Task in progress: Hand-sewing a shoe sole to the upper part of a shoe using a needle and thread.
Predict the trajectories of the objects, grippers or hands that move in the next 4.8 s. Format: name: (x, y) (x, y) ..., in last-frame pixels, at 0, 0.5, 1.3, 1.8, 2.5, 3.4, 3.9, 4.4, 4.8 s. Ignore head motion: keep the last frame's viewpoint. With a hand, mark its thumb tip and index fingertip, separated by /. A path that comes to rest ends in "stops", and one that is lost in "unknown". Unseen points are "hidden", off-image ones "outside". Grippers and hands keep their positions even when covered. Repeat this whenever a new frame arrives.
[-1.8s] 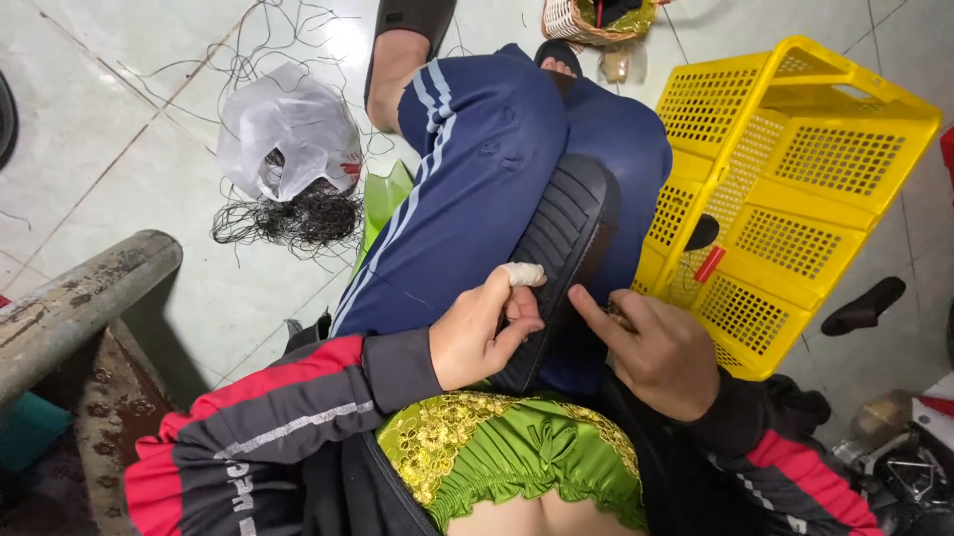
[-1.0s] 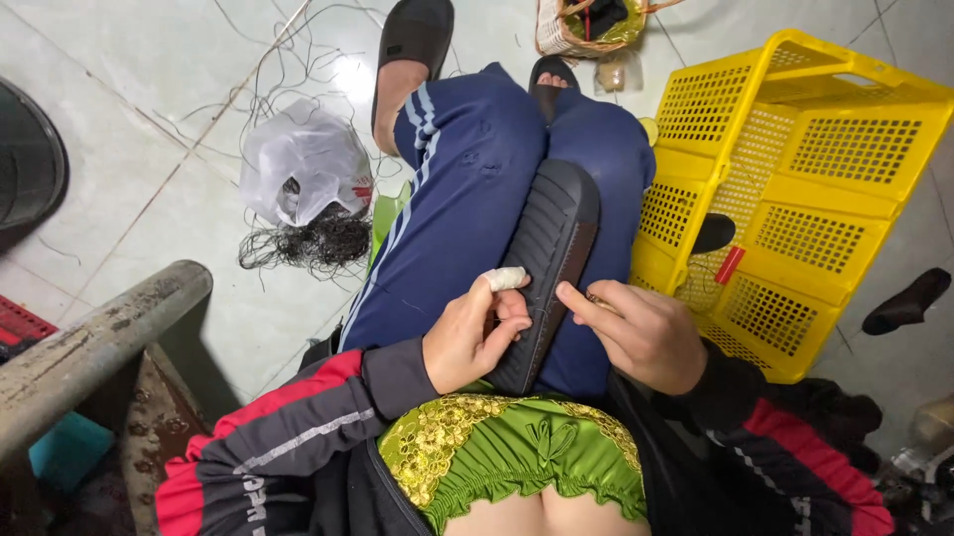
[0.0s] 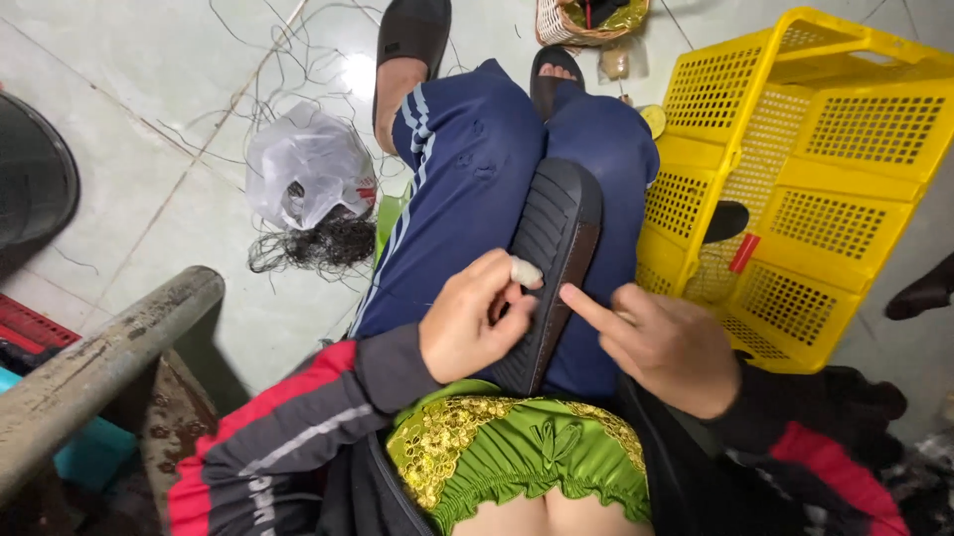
black sandal with brown strap: (547, 274) (561, 263) (565, 257) (603, 252) (566, 263) (552, 275) (549, 263) (556, 255) (563, 252)
wooden-handled sewing awl: (620, 313) (586, 310) (763, 324) (644, 345) (616, 294) (598, 290) (589, 289) (612, 282) (625, 307)
thin dark sewing thread: hidden (565, 312) (587, 294) (605, 311) (586, 281) hidden hidden hidden (582, 304)
left hand: (534, 300)/(538, 279) (562, 323)/(562, 312) (568, 324)/(562, 316) (577, 268)/(594, 294) (548, 281)/(575, 205) (559, 312)/(572, 215) (555, 308)/(538, 247) (538, 292)/(535, 258) (576, 296)/(591, 278)
right hand: (615, 313)/(565, 290) (610, 322)/(596, 299) (737, 322)/(748, 297) (623, 332)/(607, 340) (607, 309)/(587, 272) (598, 296)/(569, 260) (574, 296)/(577, 253) (587, 284)/(577, 264) (622, 327)/(603, 298)

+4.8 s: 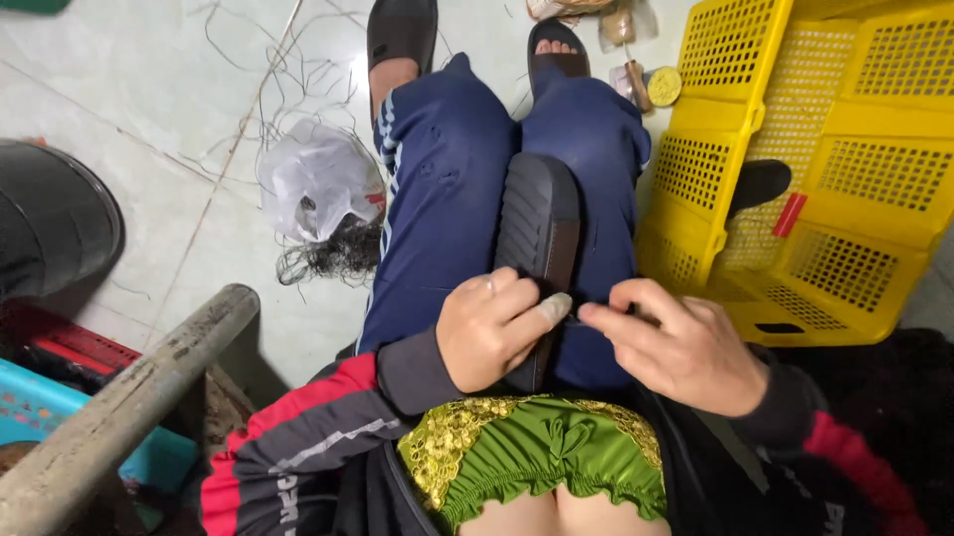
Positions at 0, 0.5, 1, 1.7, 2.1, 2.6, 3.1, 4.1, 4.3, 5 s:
wooden-handled sewing awl: (620, 314) (594, 300) (583, 296) (613, 288) (616, 352) (612, 345) (618, 291) (604, 299) (601, 303) (563, 282)
thin dark sewing thread: (568, 317) (558, 300) (556, 296) (545, 284) (547, 305) (555, 271) (549, 281) hidden hidden hidden
left hand: (555, 313)/(567, 293) (555, 315)/(550, 307) (560, 303)/(555, 301) (520, 301)/(508, 265) (515, 303)/(523, 322) (509, 93)/(553, 136) (534, 318)/(533, 215) (535, 331)/(527, 232) (529, 331)/(520, 232) (510, 300)/(522, 285)
right hand: (621, 335)/(593, 308) (616, 303)/(600, 298) (604, 295)/(591, 289) (584, 296)/(598, 235) (580, 328)/(564, 313) (581, 322)/(573, 303) (604, 299)/(568, 272) (602, 315)/(564, 280) (596, 314)/(558, 282) (556, 293)/(551, 263)

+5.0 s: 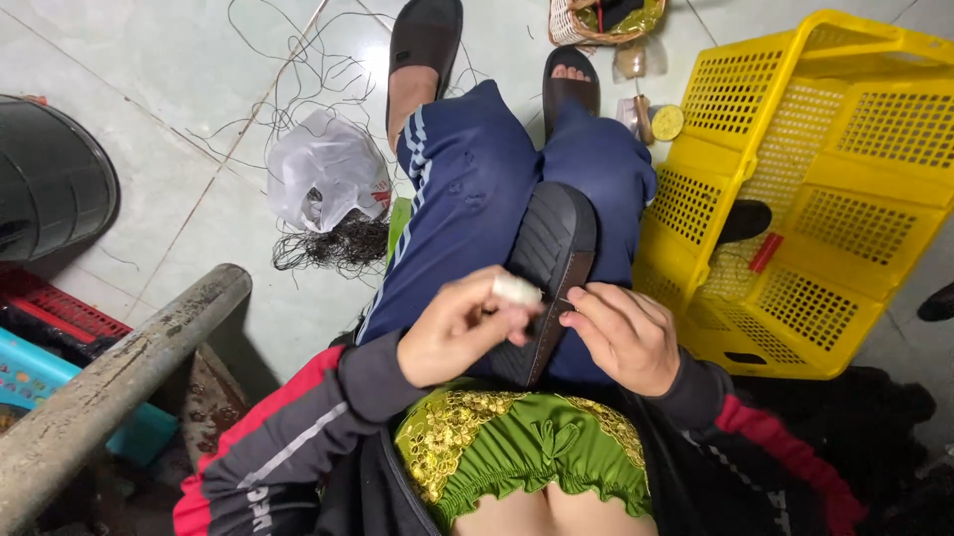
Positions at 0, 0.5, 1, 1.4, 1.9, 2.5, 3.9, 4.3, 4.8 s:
wooden-handled sewing awl: (575, 302) (647, 324) (778, 292) (625, 334) (612, 323) (606, 308) (607, 308) (582, 297) (603, 301)
thin dark sewing thread: hidden hidden (585, 279) (567, 303) hidden hidden hidden (555, 298) (562, 302)
left hand: (525, 316)/(539, 303) (542, 313)/(588, 275) (552, 315)/(552, 307) (537, 300)/(539, 312) (496, 88)/(522, 160) (542, 312)/(555, 224) (531, 291)/(528, 287) (550, 319)/(550, 312) (540, 312)/(497, 285)
right hand: (566, 311)/(567, 283) (641, 336)/(596, 308) (821, 275)/(811, 249) (597, 327)/(589, 320) (590, 308)/(576, 290) (603, 306)/(569, 276) (595, 308)/(562, 279) (589, 312)/(572, 294) (571, 336)/(594, 250)

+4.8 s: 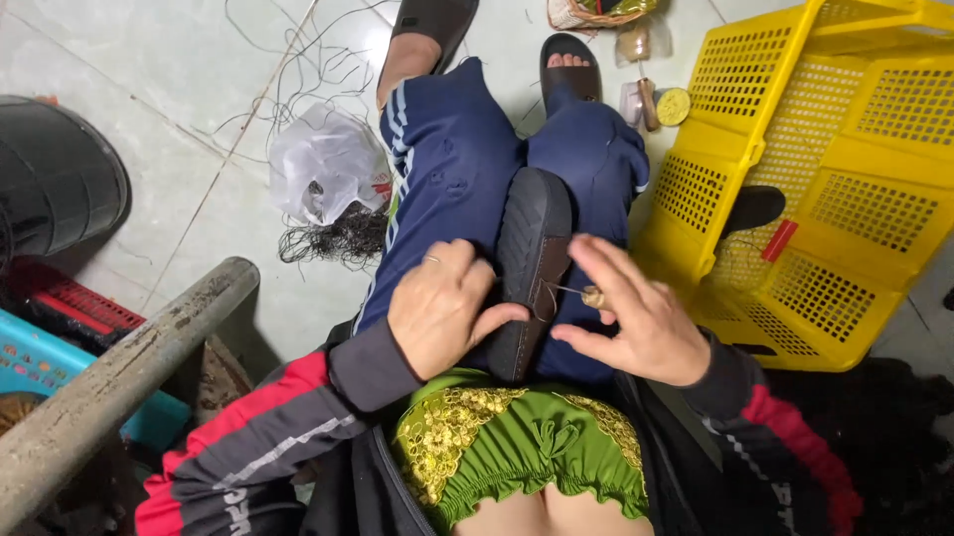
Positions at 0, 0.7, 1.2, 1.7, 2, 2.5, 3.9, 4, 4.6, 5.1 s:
black sandal with brown strap: (529, 274) (523, 285) (524, 277) (518, 291) (512, 294) (502, 296) (527, 266) (528, 265) (526, 282) (523, 282)
wooden-handled sewing awl: (592, 296) (615, 344) (596, 289) (592, 304) hidden hidden hidden (724, 297) (631, 320) (596, 282)
thin dark sewing thread: (549, 298) (547, 304) (473, 240) hidden hidden hidden (549, 285) (562, 264) (513, 254) (471, 246)
left hand: (525, 309)/(481, 282) (532, 206)/(567, 239) (361, 170)/(386, 96) (529, 314)/(528, 222) (522, 323)/(524, 230) (512, 323)/(509, 238) (537, 313)/(539, 303) (534, 306)/(541, 282) (569, 207)/(586, 218) (379, 183)/(377, 137)
right hand: (561, 332)/(580, 243) (580, 330)/(576, 318) (586, 301)/(559, 275) (601, 305)/(548, 272) (567, 307)/(545, 274) (552, 302)/(524, 280) (653, 318)/(626, 295) (769, 286)/(746, 250) (589, 312)/(576, 300) (590, 293)/(558, 267)

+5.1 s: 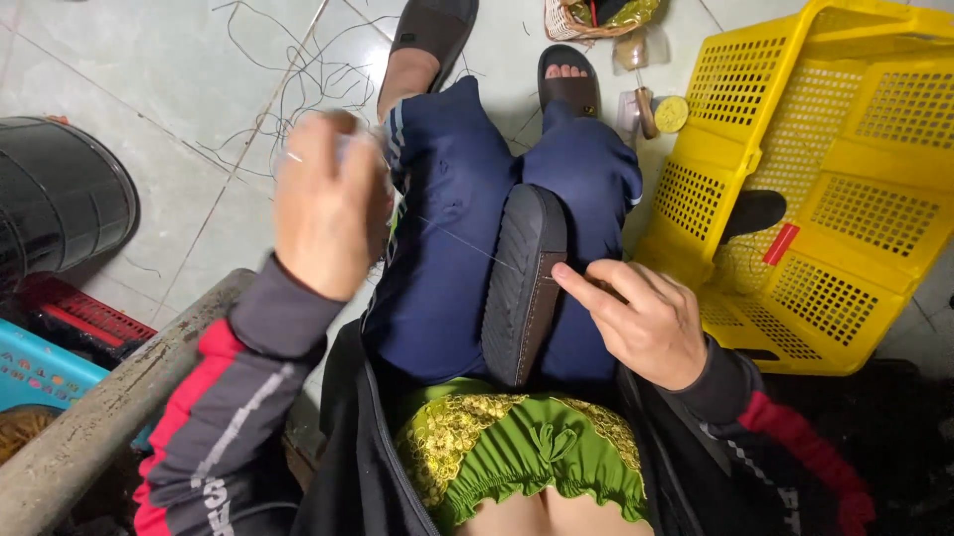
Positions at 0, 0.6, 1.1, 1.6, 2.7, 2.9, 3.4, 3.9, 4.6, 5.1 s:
black sandal with brown strap: (525, 283) (516, 297) (508, 299) (509, 287) (526, 266) (527, 268) (530, 275) (528, 301) (515, 308) (504, 305)
wooden-handled sewing awl: (599, 284) (579, 291) (570, 287) (560, 282) (577, 281) (574, 280) (611, 312) (611, 317) (604, 294) (606, 290)
thin dark sewing thread: (474, 246) hidden hidden hidden (551, 280) (550, 282) (537, 269) (548, 284) hidden hidden
left hand: (382, 180)/(380, 134) (530, 308)/(525, 238) (526, 315)/(522, 241) (503, 275)/(509, 265) (542, 286)/(535, 285) (548, 286)/(538, 285) (537, 299)/(491, 266) (503, 110)/(544, 163) (529, 306)/(520, 247) (521, 312)/(490, 258)
right hand: (592, 295)/(561, 268) (582, 293)/(542, 269) (554, 299)/(542, 264) (546, 290)/(548, 252) (584, 288)/(571, 275) (591, 278)/(573, 269) (576, 309)/(570, 291) (572, 302)/(562, 303) (601, 289)/(551, 269) (558, 300)/(547, 266)

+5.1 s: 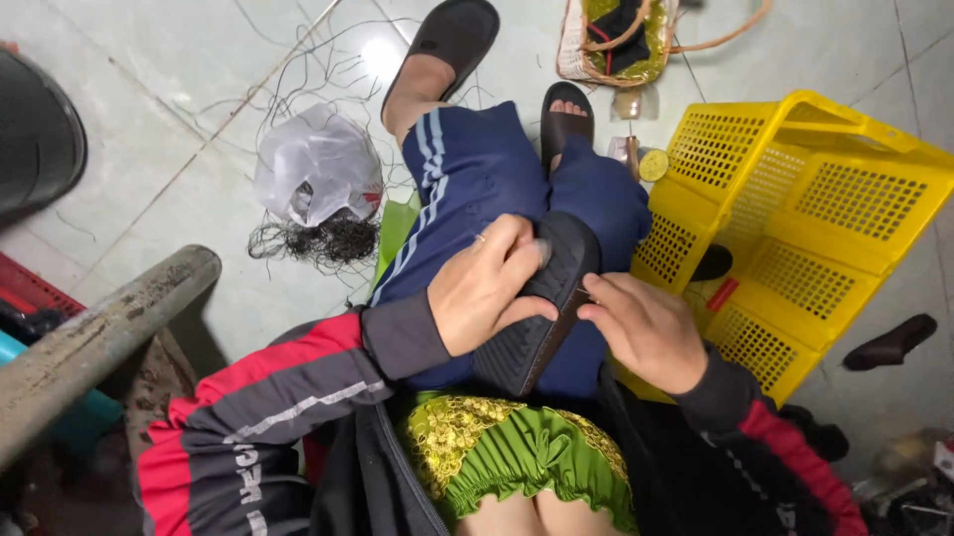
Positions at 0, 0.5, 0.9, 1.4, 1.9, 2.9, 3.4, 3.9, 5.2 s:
black sandal with brown strap: (541, 304) (541, 286) (553, 282) (572, 282) (576, 273) (558, 299) (552, 293) (550, 299) (575, 278)
wooden-handled sewing awl: (640, 302) (642, 298) (643, 296) (660, 296) (606, 291) (640, 315) (640, 280) hidden hidden
thin dark sewing thread: hidden hidden hidden (595, 274) (591, 287) (597, 260) (554, 243) hidden (596, 272)
left hand: (565, 311)/(544, 256) (548, 293)/(551, 256) (591, 286)/(598, 278) (583, 297)/(584, 253) (591, 292)/(580, 287) (621, 79)/(633, 143) (517, 215)/(532, 147) (581, 300)/(576, 244) (579, 307)/(586, 292)
right hand: (585, 307)/(585, 273) (602, 289)/(587, 261) (633, 314)/(604, 300) (632, 301)/(643, 258) (621, 296)/(604, 288) (603, 303)/(599, 302) (634, 291)/(603, 259) (599, 279)/(578, 261) (692, 322)/(681, 309)

